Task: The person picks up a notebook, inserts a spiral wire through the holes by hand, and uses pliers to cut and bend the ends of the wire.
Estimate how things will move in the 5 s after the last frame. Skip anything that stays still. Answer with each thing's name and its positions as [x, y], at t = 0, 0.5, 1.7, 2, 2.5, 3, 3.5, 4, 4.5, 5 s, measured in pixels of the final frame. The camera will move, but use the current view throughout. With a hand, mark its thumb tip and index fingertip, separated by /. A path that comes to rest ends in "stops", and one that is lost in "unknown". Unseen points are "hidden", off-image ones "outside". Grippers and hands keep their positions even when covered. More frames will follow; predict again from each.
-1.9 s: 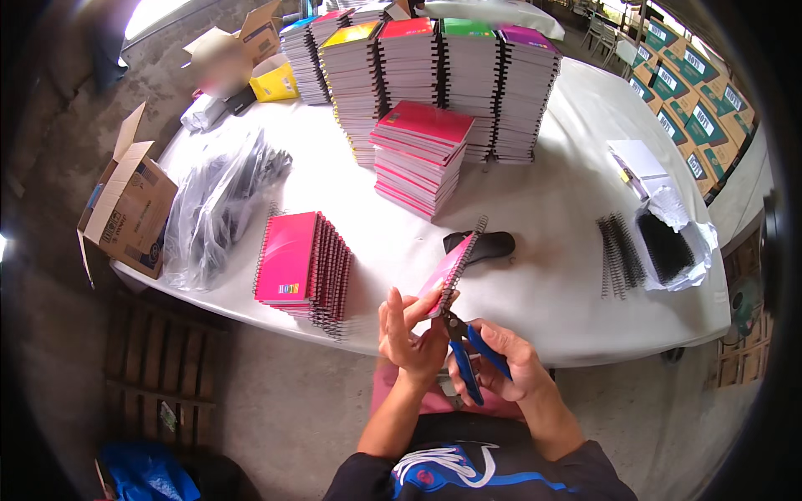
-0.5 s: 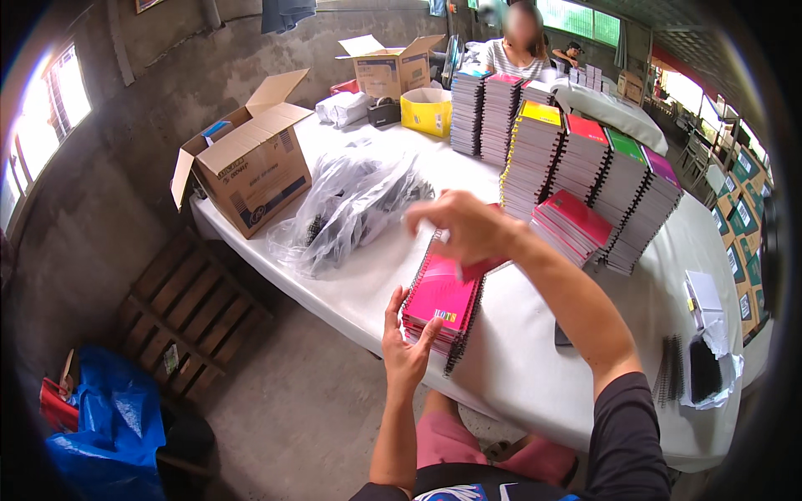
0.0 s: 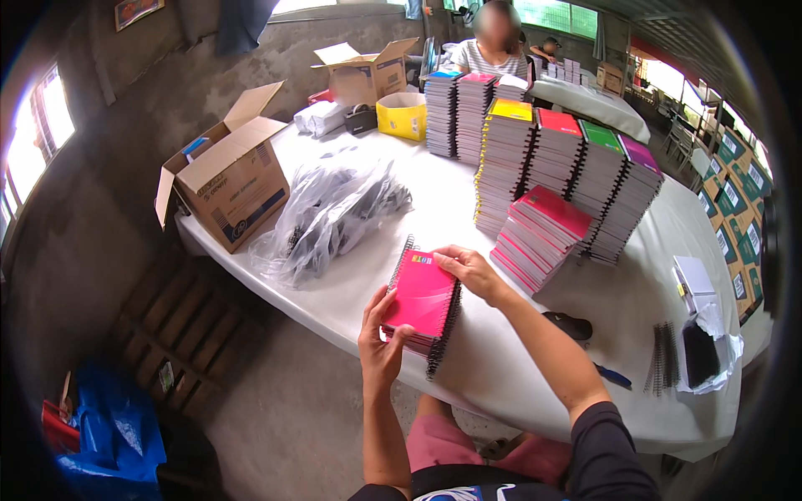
pink notebook: [555, 210] [555, 210] [521, 359] [526, 366] [525, 362] [534, 362] stops
black rubber pad: [568, 327] [568, 327] [568, 327] [568, 327] [568, 327] [568, 327] [557, 325] [568, 377] [555, 351] [573, 344]
spiral wire coil: hidden hidden hidden [669, 318] [579, 364] [583, 375] [584, 386] [592, 389] [569, 368] [570, 372]
left hand: [420, 325]/[392, 290] [335, 338]/[321, 322] [557, 367]/[539, 355] [554, 371]/[538, 362] [555, 371]/[540, 360] [559, 380]/[542, 351] [555, 378]/[532, 358] [555, 374]/[529, 357] [551, 371]/[527, 347] [545, 374]/[513, 332]
right hand: [438, 255]/[432, 254] [586, 206]/[597, 203] [670, 344]/[674, 326] [678, 332]/[676, 311] [577, 366]/[576, 354] [572, 371]/[570, 355] [577, 340]/[570, 318] [577, 366]/[568, 355] [566, 356]/[560, 343] [560, 354]/[554, 344]

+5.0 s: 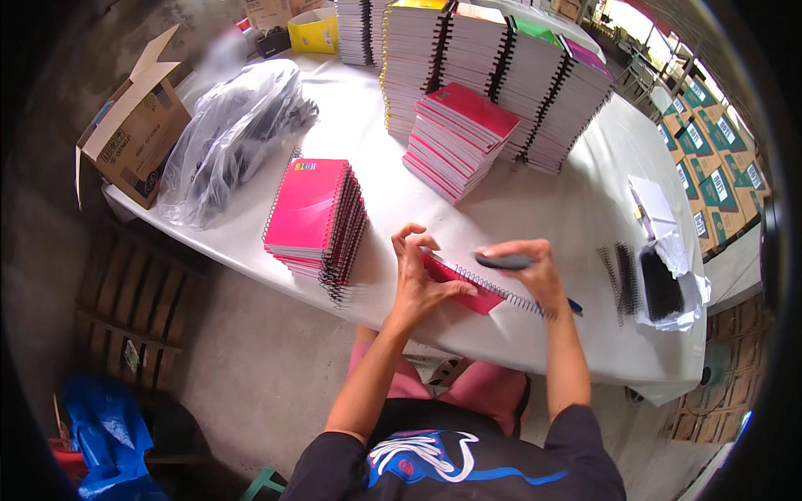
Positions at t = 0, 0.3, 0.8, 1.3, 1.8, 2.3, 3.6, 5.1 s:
pink notebook: [461, 286] [451, 281] [469, 290] [475, 262] [479, 267] [484, 257] [307, 207] [301, 205]
pink notebook: [472, 109] [472, 109] [472, 109] [472, 109] [472, 109] [472, 109] [472, 109] [458, 268]
blue-handled pliers: [566, 303] [566, 303] [566, 303] [551, 309] [521, 303] [507, 311] [571, 316] [571, 316]
black rubber pad: [504, 261] [467, 283] [446, 258] [520, 222] stops
spiral wire coil: [504, 293] [501, 300] [482, 284] [488, 253] [505, 251] [488, 245] [277, 191] [278, 192]
left hand: [474, 295]/[429, 247] [472, 290]/[417, 241] [467, 285]/[419, 246] [462, 267]/[408, 217] [457, 271]/[423, 235] [452, 265]/[393, 228] [275, 234]/[272, 216] [502, 284]/[488, 262]
right hand: [488, 272]/[479, 261] [486, 271]/[466, 254] [475, 262]/[458, 247] [545, 325]/[560, 300] [491, 325]/[501, 288] [496, 324]/[499, 291] [327, 169]/[339, 162] [610, 272]/[616, 262]

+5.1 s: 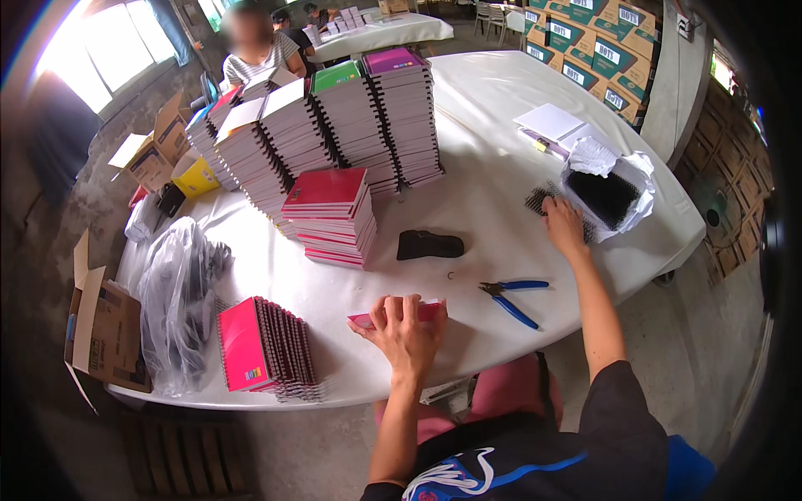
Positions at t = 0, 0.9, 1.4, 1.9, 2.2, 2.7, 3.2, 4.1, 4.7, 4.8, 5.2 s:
pink notebook: [399, 317] [400, 322] [401, 321] [414, 327] [408, 331] [410, 331] [402, 332] [402, 325] [401, 311] stops
blue-handled pliers: [509, 296] [509, 296] [509, 296] [509, 296] [509, 296] [509, 296] [509, 296] [509, 296] [446, 338] [446, 339] [446, 369]
black rubber pad: [430, 245] [430, 245] [430, 245] [425, 241] [446, 312] [433, 299] [434, 312] [420, 256] stops
spiral wire coil: hidden [455, 293] [453, 305] [479, 317] [479, 318] [462, 323] [457, 321] [406, 308] [410, 300] [411, 301] [412, 308]
left hand: [442, 307]/[417, 298] [441, 313]/[412, 312] [447, 318]/[413, 309] [442, 322]/[402, 319] [443, 325]/[402, 323] [436, 331]/[398, 326] [426, 331]/[361, 317] [386, 325]/[349, 315] [409, 325]/[347, 316] [409, 326]/[350, 318] [405, 335]/[372, 330]
right hand: [549, 218]/[548, 205] [457, 296]/[443, 284] [449, 303]/[433, 289] [445, 252]/[429, 235] [460, 299]/[438, 301] [449, 304]/[429, 295] [426, 311]/[403, 315] [510, 296]/[511, 260] [441, 352]/[437, 320] [437, 354]/[432, 322] [450, 359]/[427, 355]

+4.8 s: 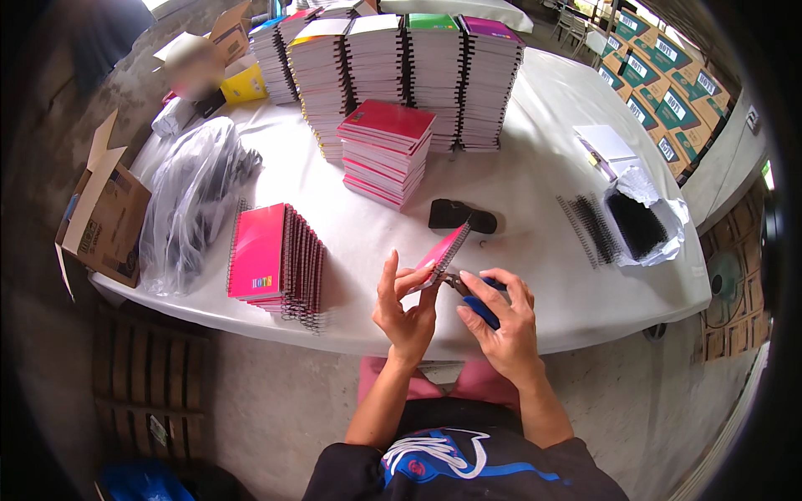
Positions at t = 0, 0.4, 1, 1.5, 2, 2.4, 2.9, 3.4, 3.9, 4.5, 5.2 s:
pink notebook: [439, 257] [438, 261] [418, 278] [293, 153] [204, 232] [237, 256] [261, 244] stops
pink notebook: [388, 120] [388, 120] [388, 120] [388, 120] [388, 120] [388, 120] [388, 120] [388, 120] [405, 119] [438, 265] [430, 273]
blue-handled pliers: [475, 298] [463, 332] [555, 287] stops
spiral wire coil: [451, 250] [452, 257] [420, 251] [268, 154] [254, 207] [246, 249] [292, 239] [283, 247] stops
spiral wire coil: hidden hidden hidden hidden hidden hidden hidden hidden hidden [566, 211] [490, 269]
left hand: [436, 277]/[386, 249] [430, 284]/[407, 266] [359, 292]/[345, 276] [219, 298]/[180, 284] [256, 283]/[223, 256] [264, 279]/[238, 248] [251, 284]/[232, 263] [209, 312]/[196, 295] [382, 297]/[329, 263] [475, 275]/[446, 255] [468, 278]/[442, 271]
right hand: [460, 312]/[465, 277] [472, 320]/[446, 311] [466, 267]/[472, 223] [306, 75]/[296, 57] [237, 250]/[220, 253] [272, 188]/[256, 167] [270, 208]/[289, 193] [399, 109]/[415, 84] [425, 134]/[440, 119] [565, 218]/[567, 200] [487, 274]/[479, 256]

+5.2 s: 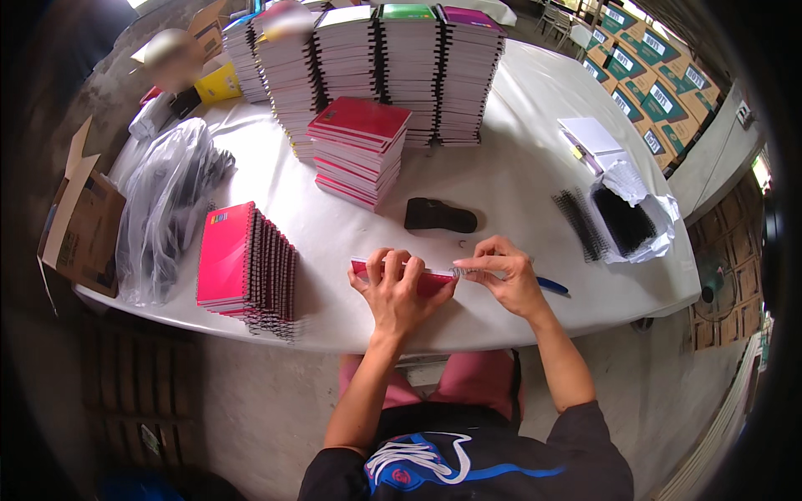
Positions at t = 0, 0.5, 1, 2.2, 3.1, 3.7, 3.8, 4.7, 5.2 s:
pink notebook: [407, 277] [410, 279] [414, 286] [389, 283] [411, 288] [402, 274] [403, 270] [399, 260] [225, 230]
blue-handled pliers: [546, 286] [546, 286] [546, 286] [546, 286] [546, 286] [472, 308] [454, 305] [513, 284] [533, 287]
black rubber pad: [440, 215] [440, 215] [433, 212] [434, 310] [454, 224] [461, 226] stops
spiral wire coil: [470, 272] [466, 281] [485, 296] [485, 315] [427, 278] [420, 256] [420, 253] [409, 229] [191, 217]
left hand: [447, 280]/[420, 274] [438, 285]/[416, 268] [443, 295]/[406, 276] [423, 295]/[366, 256] [396, 277]/[363, 261] [409, 275]/[353, 246] [407, 275]/[350, 249] [348, 271]/[329, 251] [193, 311]/[166, 296]
right hand: [467, 277]/[458, 258] [468, 275]/[450, 256] [455, 232]/[453, 218] [455, 281]/[440, 275] [485, 239]/[479, 215] [464, 330]/[463, 296] [444, 328]/[440, 295] [489, 287]/[502, 258] [268, 191]/[270, 166]

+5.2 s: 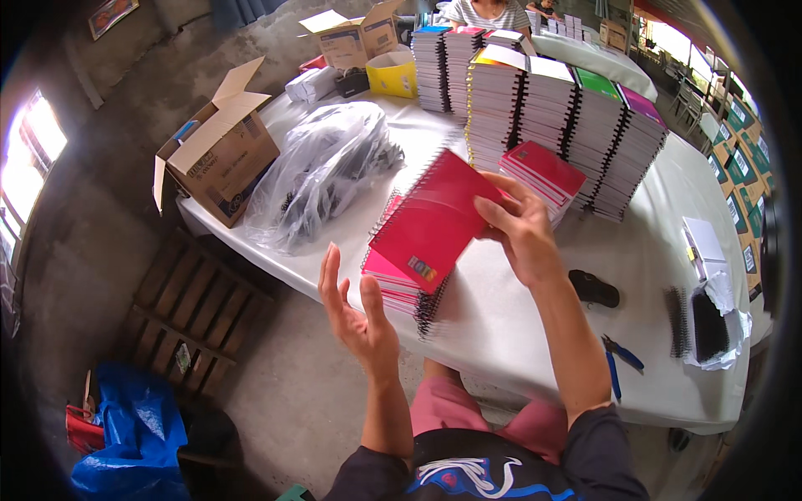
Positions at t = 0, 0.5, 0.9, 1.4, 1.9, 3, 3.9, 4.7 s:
pink notebook: [435, 219] [407, 238] stops
pink notebook: [546, 168] [546, 168] [566, 162] [537, 309] [529, 318] [533, 320] [537, 332] [523, 322]
black rubber pad: [594, 288] [594, 288] [594, 288] [594, 288] [594, 288] [594, 288] [566, 328] [563, 333]
spiral wire coil: [411, 194] [382, 224] stops
spiral wire coil: hidden hidden hidden hidden [697, 287] [582, 336] [591, 364] [578, 358]
left hand: [369, 276]/[340, 251] [360, 271]/[348, 255] [471, 315]/[445, 287] [567, 328]/[554, 307] [562, 326]/[548, 315] [564, 336]/[549, 317] [557, 344]/[532, 320] [544, 330]/[509, 289]
right hand: [482, 203]/[480, 181] [511, 177]/[526, 153] [581, 172]/[595, 163] [643, 311]/[656, 288] [694, 302]/[695, 283] [579, 327]/[571, 323] [586, 340]/[581, 331] [573, 328]/[567, 315]

